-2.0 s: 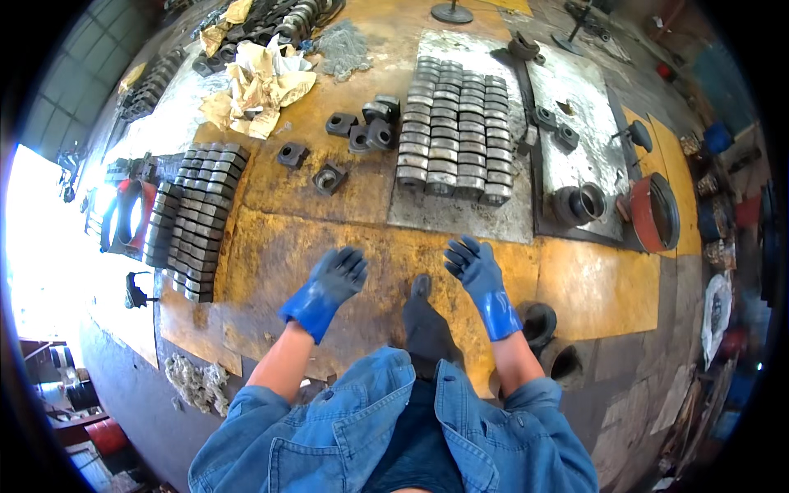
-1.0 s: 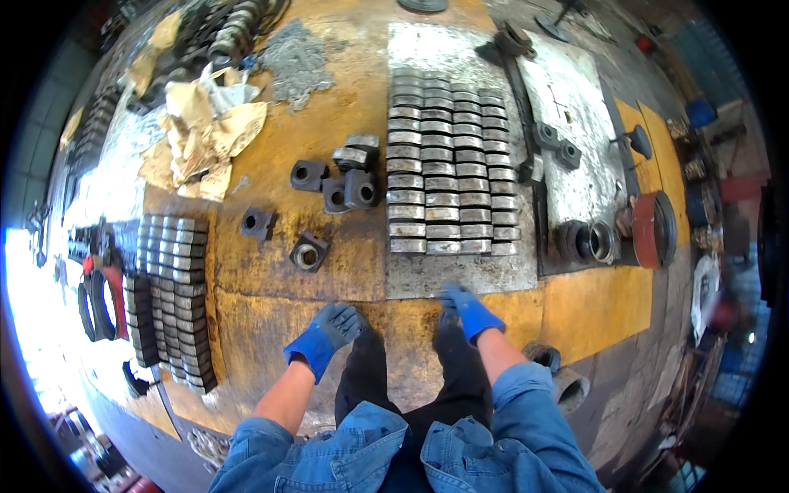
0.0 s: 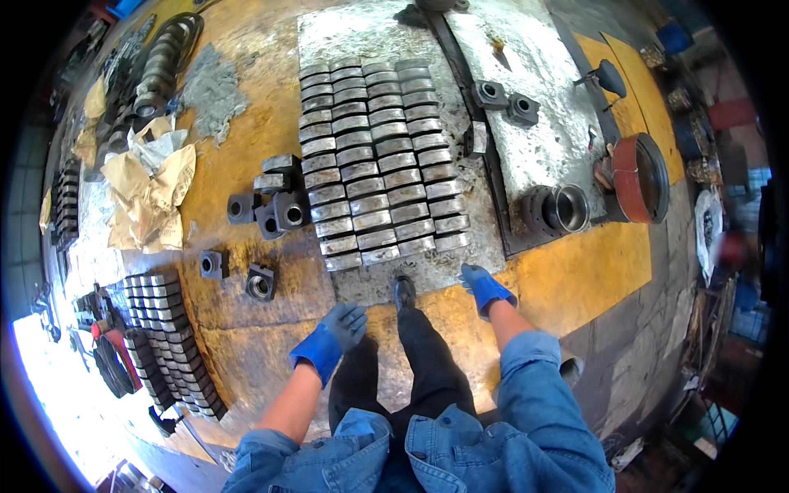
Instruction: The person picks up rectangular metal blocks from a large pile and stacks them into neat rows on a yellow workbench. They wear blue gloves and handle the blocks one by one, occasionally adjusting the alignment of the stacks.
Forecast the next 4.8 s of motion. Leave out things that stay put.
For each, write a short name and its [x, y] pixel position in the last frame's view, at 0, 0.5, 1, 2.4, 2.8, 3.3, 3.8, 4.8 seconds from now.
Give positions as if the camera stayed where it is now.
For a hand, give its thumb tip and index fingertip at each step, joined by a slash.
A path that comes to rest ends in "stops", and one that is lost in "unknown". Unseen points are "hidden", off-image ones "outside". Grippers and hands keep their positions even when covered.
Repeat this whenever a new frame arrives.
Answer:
rounded steel bearing block: [343, 261] [343, 261] [343, 261] [343, 261] [348, 257] [330, 276] [295, 295] [280, 291]
left hand: [343, 305]/[354, 308] [311, 339]/[324, 335] [310, 348]/[318, 344] [336, 274]/[351, 274] [337, 267]/[352, 258] [319, 288]/[335, 279] [281, 310]/[293, 299] [329, 269]/[333, 252]
right hand: [459, 265]/[459, 269] [405, 294]/[404, 298] [382, 282]/[383, 284] [383, 311]/[381, 313] [399, 319]/[398, 320] [392, 337]/[390, 335] [405, 285]/[403, 281] [390, 266]/[395, 238]

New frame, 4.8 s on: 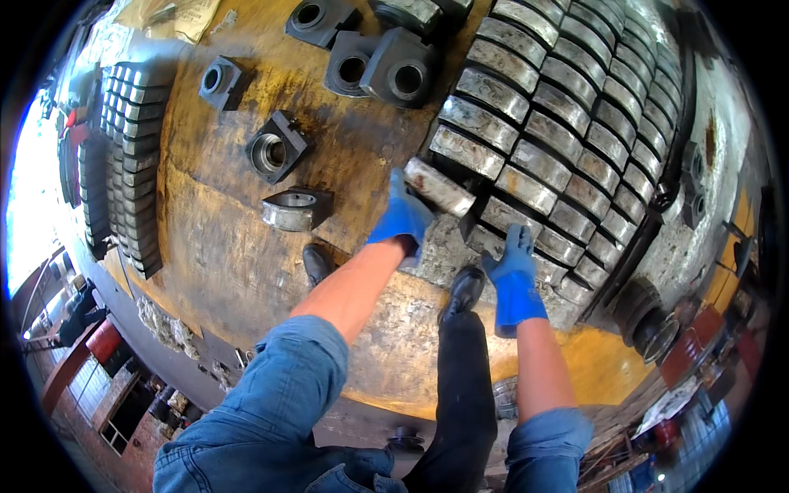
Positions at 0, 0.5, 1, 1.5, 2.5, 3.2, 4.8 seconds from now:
rounded steel bearing block: [439, 187] [333, 186] [355, 137] [351, 140] [342, 191] [311, 196] [311, 196]
rounded steel bearing block: [467, 153] [467, 153] [467, 153] [467, 153] [467, 153] [459, 152] [344, 174]
left hand: [391, 194]/[415, 175] [296, 178]/[323, 173] [357, 156]/[329, 150] [340, 117]/[342, 107] [351, 200]/[348, 185] [444, 150]/[451, 151] [280, 172]/[280, 172]
right hand: [484, 258]/[516, 225] [488, 261]/[518, 228] [494, 262]/[525, 231] [494, 265]/[526, 234] [494, 259]/[525, 230] [483, 262]/[515, 228] [511, 265]/[538, 234]

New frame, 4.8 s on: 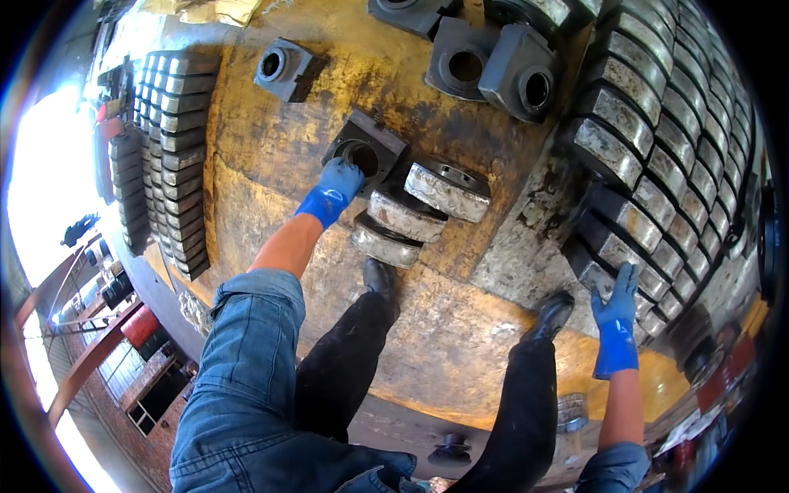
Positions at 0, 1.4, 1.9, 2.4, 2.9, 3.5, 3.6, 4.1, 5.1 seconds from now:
steel bearing block with shiny bore: [365, 152] [491, 298] [547, 238] [565, 247] stops
rounded steel bearing block: [604, 152] [604, 152] [604, 152] [604, 152] [604, 153] [549, 167] [528, 167] [451, 162] [482, 175]
left hand: [355, 177]/[354, 177] [431, 267]/[441, 260] [512, 226]/[521, 222] [535, 247]/[537, 254] [578, 132]/[594, 142] [552, 139]/[515, 135] [536, 140]/[502, 134] [467, 141]/[443, 142] [516, 152]/[533, 120]
right hand: [603, 295]/[633, 266] [594, 291]/[619, 257] [588, 292]/[615, 255] [607, 282]/[629, 254] [632, 230]/[657, 235] stops

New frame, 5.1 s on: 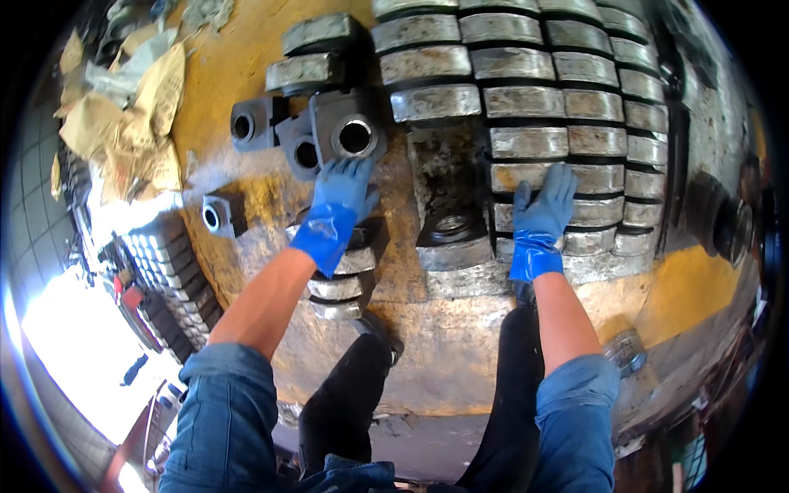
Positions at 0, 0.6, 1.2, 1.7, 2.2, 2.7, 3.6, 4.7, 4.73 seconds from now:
rounded steel bearing block: [349, 233] [319, 228] hidden hidden [318, 219] stops
rounded steel bearing block: [435, 102] [435, 102] [428, 102] [415, 120] [258, 218] [259, 205] stops
left hand: [372, 192]/[368, 159] [366, 218]/[355, 183] [372, 102]/[411, 115] [361, 113]/[402, 112] [220, 228]/[259, 219] [222, 211]/[251, 196] [319, 152]/[314, 149] [346, 141]/[354, 144] [348, 139]/[354, 143]

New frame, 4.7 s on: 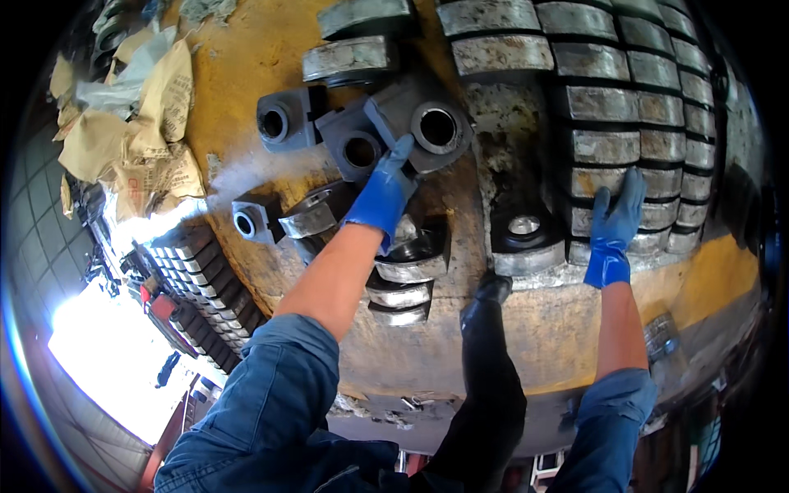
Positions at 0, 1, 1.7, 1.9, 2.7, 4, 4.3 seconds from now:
dark steel bearing block: [353, 142] [364, 136] [361, 135] [363, 139] [343, 169] [524, 228] [531, 232]
left hand: [414, 134]/[416, 136] [368, 183]/[372, 164] [385, 182]/[377, 156] [385, 189]/[371, 157] [335, 159]/[329, 161] [537, 210]/[510, 196] [544, 211]/[525, 206]

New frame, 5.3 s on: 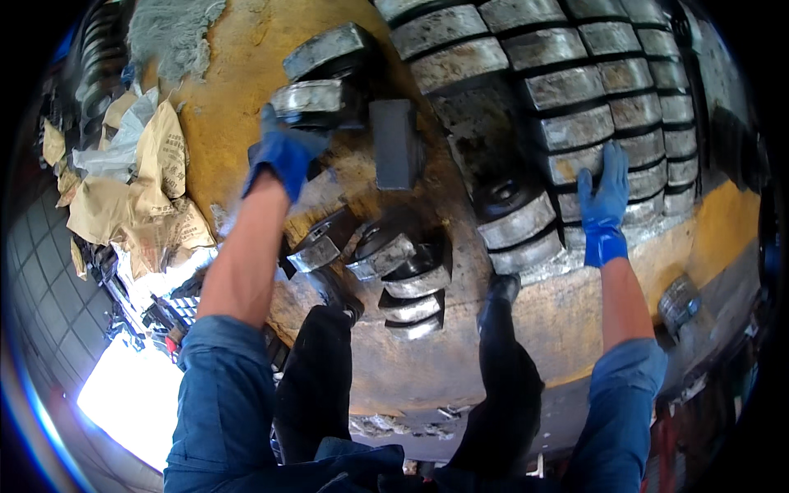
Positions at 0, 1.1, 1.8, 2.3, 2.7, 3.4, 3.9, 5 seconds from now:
dark steel bearing block: [396, 144] [396, 144] [396, 144] [396, 144] [385, 135] [350, 166] [380, 159] [469, 146]
rounded steel bearing block: [316, 104] [518, 202] [482, 167] [493, 177] stops
left hand: [264, 107]/[306, 88] [523, 165]/[485, 162] [475, 141]/[471, 139] [355, 134]/[324, 117] [412, 140]/[356, 122] [352, 192]/[322, 154] [328, 139]/[358, 136] [440, 154]/[444, 156]
right hand: [586, 170]/[609, 146] [578, 167]/[606, 145] [569, 159]/[595, 134] [583, 168]/[604, 143] [584, 167]/[607, 143] [585, 166]/[607, 144] [583, 166]/[606, 143] [585, 170]/[610, 148]

